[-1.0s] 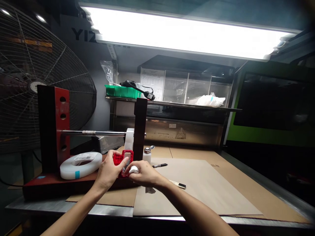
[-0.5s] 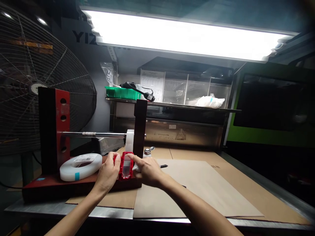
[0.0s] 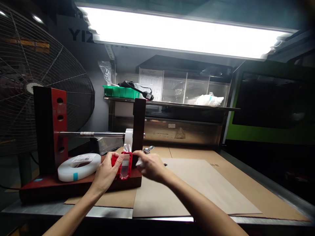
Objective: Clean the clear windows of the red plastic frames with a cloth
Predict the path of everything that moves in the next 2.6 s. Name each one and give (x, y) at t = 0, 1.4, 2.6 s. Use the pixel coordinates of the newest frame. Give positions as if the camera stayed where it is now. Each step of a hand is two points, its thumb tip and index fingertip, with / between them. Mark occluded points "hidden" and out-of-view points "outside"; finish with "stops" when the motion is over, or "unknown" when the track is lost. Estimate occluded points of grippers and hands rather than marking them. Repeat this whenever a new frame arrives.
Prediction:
red plastic frame with clear window: (124, 165) (121, 167) (120, 176)
white cloth: (140, 163) (144, 156) (167, 182)
slim metal utility knife: hidden (137, 153) (161, 182)
left hand: (123, 154)/(119, 158) (124, 154)/(118, 160) (125, 159)/(116, 168)
right hand: (141, 166)/(135, 154) (143, 154)/(145, 154) (166, 182)/(168, 181)

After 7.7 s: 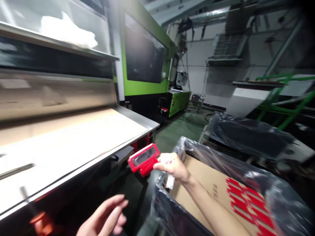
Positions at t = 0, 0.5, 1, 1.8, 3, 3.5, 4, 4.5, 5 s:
white cloth: (169, 172) outside hidden hidden hidden hidden hidden hidden hidden

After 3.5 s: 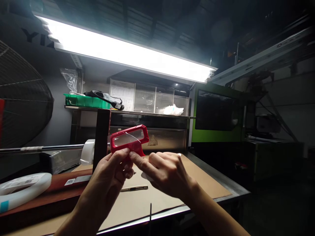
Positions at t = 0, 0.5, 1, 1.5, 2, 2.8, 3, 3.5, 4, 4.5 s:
red plastic frame with clear window: (129, 140) (125, 145) (130, 140) (145, 113) (155, 90) (154, 91) (154, 92) (153, 89) (156, 84) (155, 84)
white cloth: (146, 176) (168, 156) (168, 156) (160, 159) (173, 137) (194, 126) (191, 129) (189, 124) (175, 129) (171, 130)
left hand: (133, 149)/(130, 151) (125, 155)/(125, 159) (134, 148)/(132, 157) (148, 122)/(145, 133) (161, 106)/(157, 118) (161, 110)/(156, 122) (159, 110)/(154, 123) (157, 110)/(153, 121) (163, 97)/(157, 110) (162, 95)/(157, 107)
right hand: (143, 166)/(131, 159) (152, 131)/(149, 139) (151, 131)/(150, 138) (155, 123)/(161, 134) (174, 97)/(177, 119) (194, 82)/(191, 104) (192, 84)/(190, 103) (188, 85)/(177, 98) (172, 94)/(172, 108) (171, 93)/(172, 109)

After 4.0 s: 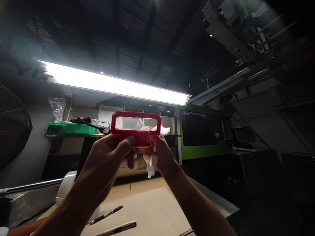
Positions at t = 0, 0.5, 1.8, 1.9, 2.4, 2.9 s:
red plastic frame with clear window: (136, 127) (135, 127) (132, 130) (131, 131) (128, 133) (125, 134)
white cloth: (151, 157) (148, 158) (148, 163) (148, 164) (144, 165) (142, 166)
left hand: (139, 137)/(136, 146) (139, 136)/(136, 144) (132, 140)/(132, 136) (131, 143)/(131, 138) (125, 150)/(129, 141) (124, 147)/(128, 143)
right hand: (146, 133)/(149, 140) (146, 132)/(150, 141) (136, 142)/(143, 147) (134, 145)/(143, 148) (131, 146)/(141, 150) (130, 147)/(136, 150)

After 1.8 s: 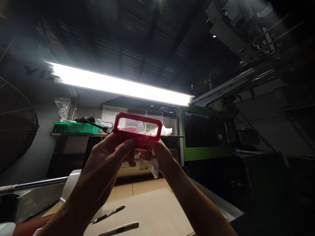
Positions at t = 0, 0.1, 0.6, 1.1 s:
red plastic frame with clear window: (138, 130) (137, 131) (134, 133) (131, 133)
white cloth: (154, 163) (154, 163) (150, 165) (148, 166)
left hand: (139, 140)/(138, 135) (138, 143)/(137, 137) (131, 149)/(135, 141) (130, 147)/(134, 142)
right hand: (142, 142)/(148, 146) (140, 144)/(148, 148) (138, 146)/(146, 150) (136, 146)/(141, 150)

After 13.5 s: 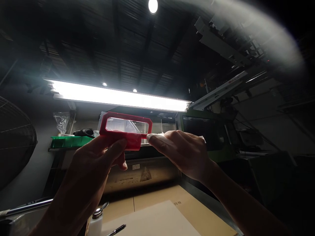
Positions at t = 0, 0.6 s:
left hand: (128, 141)/(126, 142) (126, 141)/(122, 147)

